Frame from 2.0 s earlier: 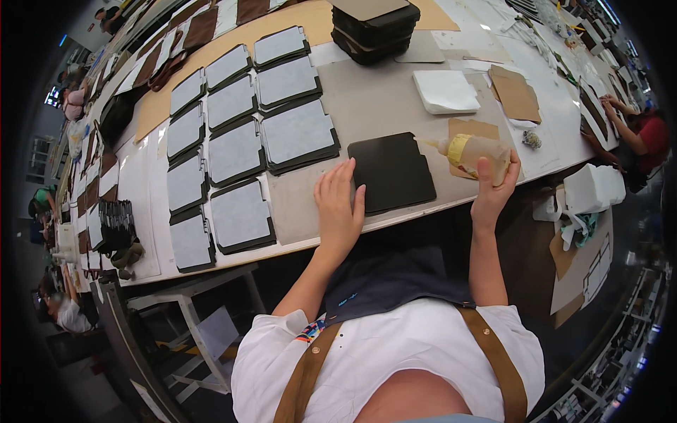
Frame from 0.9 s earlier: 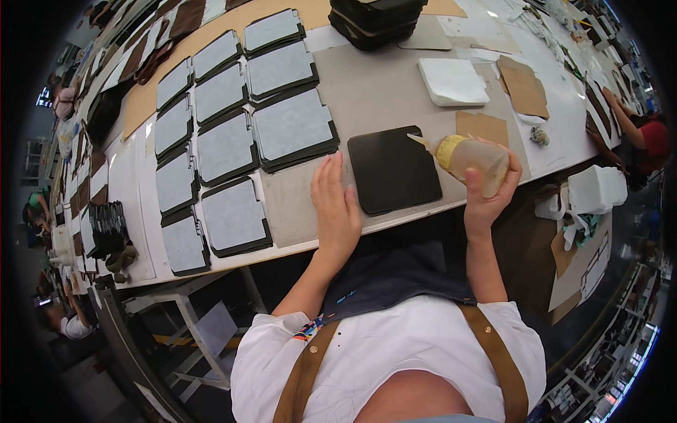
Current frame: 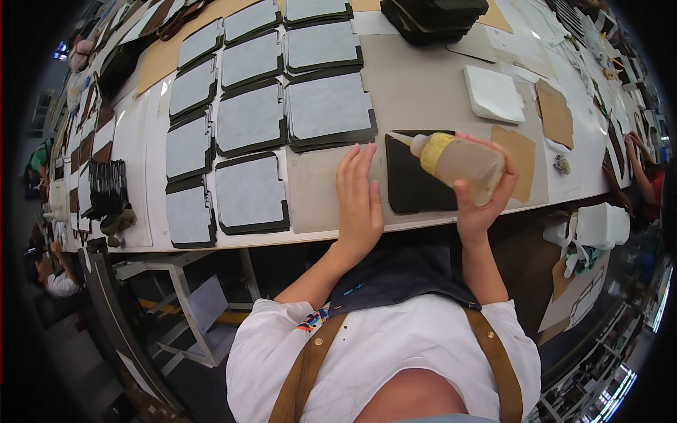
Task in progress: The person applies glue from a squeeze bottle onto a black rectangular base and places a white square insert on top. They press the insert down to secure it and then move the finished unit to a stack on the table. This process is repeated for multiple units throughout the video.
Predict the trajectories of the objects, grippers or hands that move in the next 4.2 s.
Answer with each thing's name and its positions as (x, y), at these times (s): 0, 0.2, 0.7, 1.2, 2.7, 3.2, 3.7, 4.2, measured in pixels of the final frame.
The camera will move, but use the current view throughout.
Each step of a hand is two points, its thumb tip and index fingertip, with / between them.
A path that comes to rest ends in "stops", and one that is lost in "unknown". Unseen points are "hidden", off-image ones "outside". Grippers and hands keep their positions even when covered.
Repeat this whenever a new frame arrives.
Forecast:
glue squeeze bottle with yellow band: (457, 162) (480, 132) (460, 120) (461, 151) (523, 139) (529, 148) (531, 163) (527, 168)
left hand: (373, 183)/(370, 148) (366, 183)/(362, 149) (360, 184)/(357, 149) (360, 183)/(356, 148) unknown
right hand: (457, 179)/(500, 141) (494, 144)/(508, 97) (476, 127)/(479, 82) (477, 162)/(471, 108) (544, 150)/(532, 106) (547, 166)/(539, 115) (550, 182)/(538, 126) (547, 190)/(534, 129)

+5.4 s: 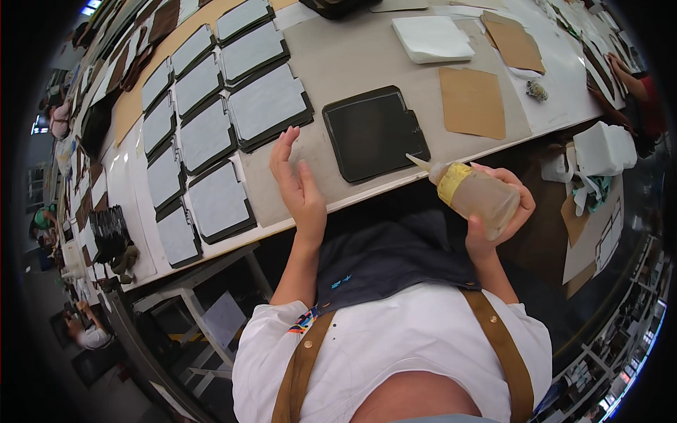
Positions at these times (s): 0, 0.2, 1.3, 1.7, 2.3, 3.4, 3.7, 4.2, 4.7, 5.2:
glue squeeze bottle with yellow band: (473, 195) (460, 198) (523, 120) stops
white square insert: (432, 37) (432, 37) (432, 37) (413, 43) (541, 20) (386, 134) (373, 134) stops
left hand: (304, 163)/(293, 132) (304, 164)/(294, 131) (300, 169)/(287, 135) (340, 108)/(351, 69) (400, 67)/(402, 35) (356, 149)/(332, 112) (353, 153)/(342, 125) (357, 154)/(343, 131) stops
right hand: (465, 220)/(514, 184) (445, 227)/(498, 188) (488, 84)/(498, 63) (410, 57)/(416, 58) (553, 41)/(544, 37) (416, 121)/(417, 123) (403, 118)/(410, 116) (402, 117)/(409, 116) (404, 119)/(405, 102) (404, 122)/(404, 109)

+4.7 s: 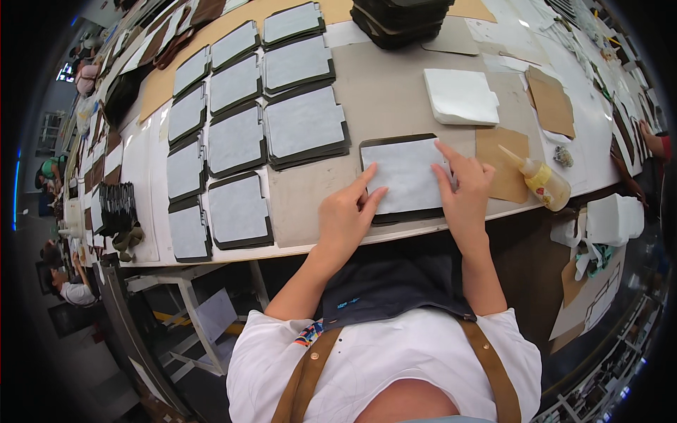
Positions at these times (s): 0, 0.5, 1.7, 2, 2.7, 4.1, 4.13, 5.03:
black rectangular base: (404, 178) (404, 178) (404, 178) (404, 178) (404, 178) (402, 196) (398, 198) (193, 105)
white square insert: (404, 177) (403, 177) (405, 178) (407, 178) (407, 178) (401, 196) (397, 198) (192, 103)
left hand: (382, 193)/(374, 166) (380, 193)/(372, 167) (381, 199)/(374, 154) (383, 214)/(380, 161) (377, 248)/(371, 187) (363, 196)/(369, 193) (365, 193)/(370, 189) (169, 113)/(172, 113)
right hand: (436, 167)/(440, 151) (435, 171)/(438, 158) (440, 176)/(432, 146) (437, 199)/(445, 156) (425, 230)/(448, 166) (417, 232)/(421, 231) (413, 239)/(416, 237) (464, 193)/(465, 189)

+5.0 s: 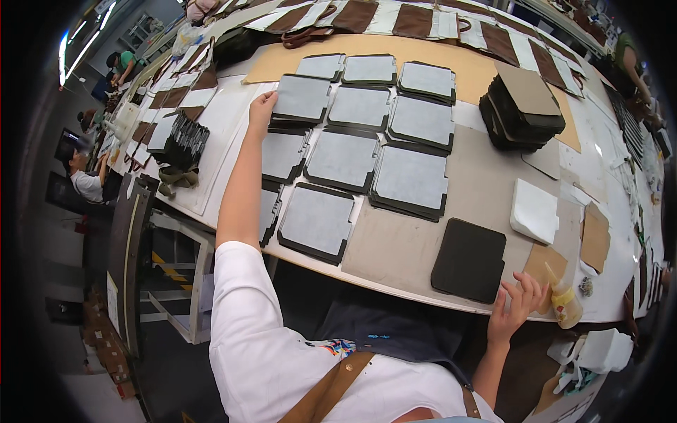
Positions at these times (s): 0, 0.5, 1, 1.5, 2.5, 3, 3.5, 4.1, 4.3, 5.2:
glue squeeze bottle with yellow band: (565, 304) (565, 304) (564, 303) (594, 314) (542, 285) (540, 285) (530, 284) (501, 273) (493, 264) (506, 242)
left hand: (276, 93)/(277, 94) (314, 106)/(318, 99) (499, 310)/(512, 292) (502, 319)/(516, 293) (424, 246)/(428, 243) (425, 245)/(428, 242) unknown
right hand: (503, 289)/(506, 286) (579, 316)/(593, 313) (569, 311)/(569, 305) (591, 336)/(597, 323) (538, 294)/(565, 285) (535, 294)/(565, 285) (518, 292)/(556, 282) (486, 282)/(532, 265) (478, 277)/(525, 253) (517, 254)/(535, 212)

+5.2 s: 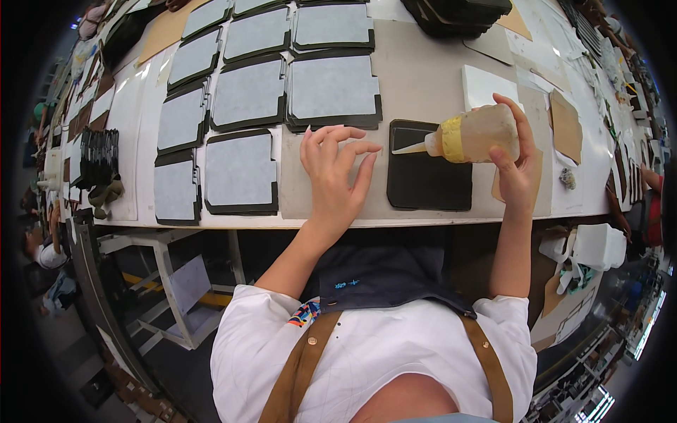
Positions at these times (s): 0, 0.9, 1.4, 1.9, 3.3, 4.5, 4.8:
glue squeeze bottle with yellow band: (473, 135) (540, 140) (534, 135) (535, 154) (534, 186) (499, 258) (478, 257)
right hand: (488, 149)/(497, 99) (566, 151)/(557, 123) (547, 146)/(553, 113) (551, 173)/(556, 124) (550, 210)/(553, 150) (486, 276)/(537, 258) (453, 281)/(519, 260)

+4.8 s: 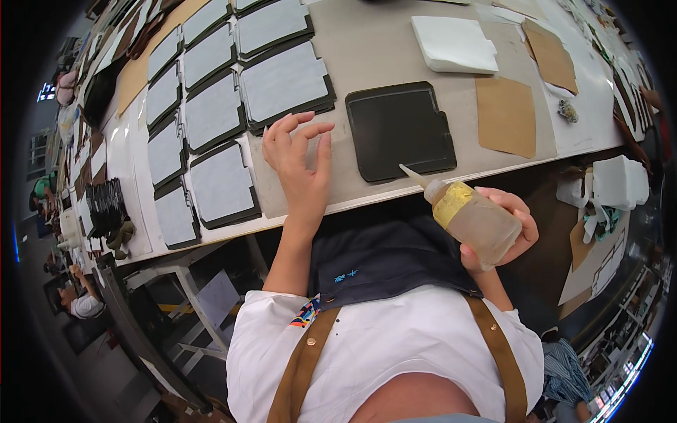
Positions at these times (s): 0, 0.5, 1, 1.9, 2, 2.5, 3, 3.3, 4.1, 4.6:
glue squeeze bottle with yellow band: (473, 218) (520, 179) (552, 135) stops
white square insert: (454, 43) (454, 43) (454, 43) (612, 95) (562, 56) (404, 135) (408, 141) (398, 133) stops
left hand: (328, 139)/(328, 129) (325, 139)/(327, 130) (329, 135)/(331, 119) (448, 80)/(449, 51) (468, 97)/(465, 67) (375, 121)/(389, 115) (374, 155)/(345, 105) (371, 149)/(365, 122) (372, 147)/(360, 122) (369, 148)/(356, 123)
right hand: (449, 250)/(521, 214) (542, 213)/(545, 166) (523, 104)/(538, 84) (608, 108)/(610, 110) (532, 97)/(547, 96) (449, 129)/(449, 102) (443, 130)/(446, 128) (433, 121)/(440, 122) (434, 118)/(439, 102) (433, 120)/(433, 108)

